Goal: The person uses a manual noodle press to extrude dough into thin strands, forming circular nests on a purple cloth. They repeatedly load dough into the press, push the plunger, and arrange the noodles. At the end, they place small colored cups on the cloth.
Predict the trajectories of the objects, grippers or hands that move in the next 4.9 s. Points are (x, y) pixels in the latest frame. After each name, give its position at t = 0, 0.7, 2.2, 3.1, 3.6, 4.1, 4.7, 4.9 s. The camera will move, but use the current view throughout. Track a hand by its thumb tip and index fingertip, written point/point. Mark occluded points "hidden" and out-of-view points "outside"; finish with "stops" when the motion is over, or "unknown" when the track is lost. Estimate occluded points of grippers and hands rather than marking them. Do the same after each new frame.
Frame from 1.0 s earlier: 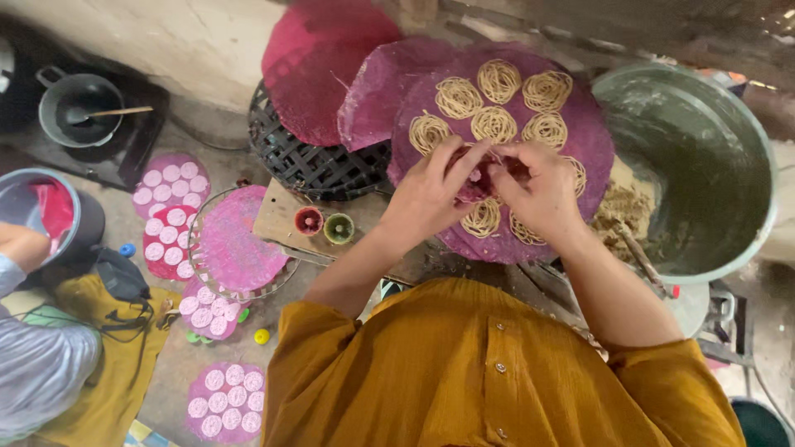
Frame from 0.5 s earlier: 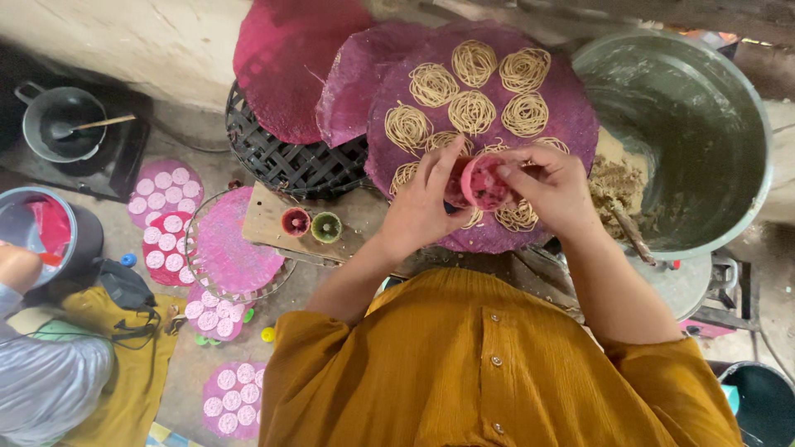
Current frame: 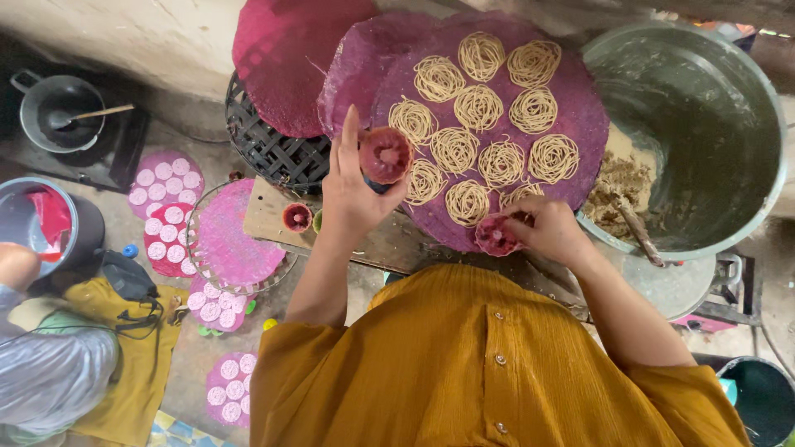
salmon plastic cup: (385, 154) (395, 115) (391, 145) (385, 149) (393, 141) stops
dark red plastic cup: hidden (355, 130) (446, 29) stops
blue plastic cup: hidden hidden (353, 127) (564, 80) (577, 73) stops
folded purple mesh cloth: (360, 70) (360, 70) (360, 70) (360, 70) (360, 70) (360, 58) (305, 29) (302, 34)
left hand: (406, 176)/(348, 112) (364, 157)/(319, 77) (368, 134)/(318, 65) (414, 155)/(365, 95) (247, 131)/(254, 134) (329, 87)/(328, 94) (235, 75)/(228, 84) (252, 76)/(232, 86)
right hand: (504, 223)/(503, 209) (410, 104)/(407, 99) (441, 19)/(456, 7) (591, 67)/(595, 54) (634, 136)/(636, 130) (654, 164)/(650, 159) (631, 165)/(629, 166) (626, 165)/(625, 166)

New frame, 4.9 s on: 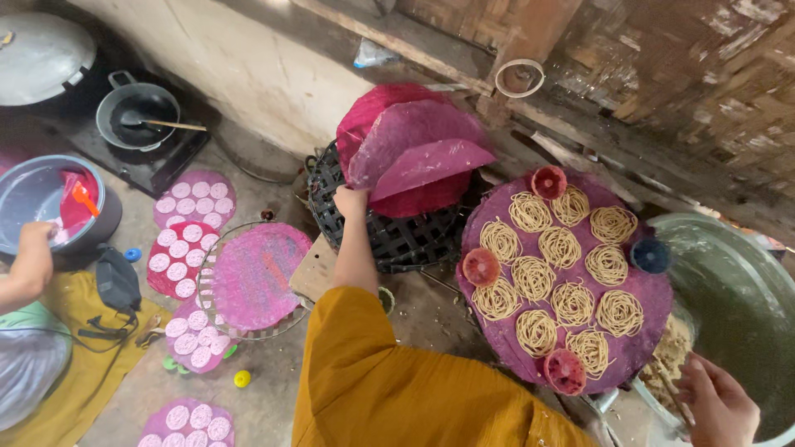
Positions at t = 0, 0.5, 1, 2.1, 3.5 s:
folded purple mesh cloth: (416, 149) (397, 170) (393, 177) (182, 152) (229, 218)
round red mesh cloth: (400, 149) (400, 149) (400, 149) (213, 172) (257, 252)
black woven basket tray: (388, 216) (388, 216) (409, 219) (296, 180) (334, 256)
left hand: (370, 172)/(346, 173) (349, 201)/(328, 196) (353, 217)/(329, 216) (191, 263)/(194, 237) (230, 346)/(233, 311)
right hand: (694, 361)/(690, 359) (704, 377)/(698, 372) (696, 380)/(693, 375) (693, 396)/(687, 389) (645, 375)/(628, 354)

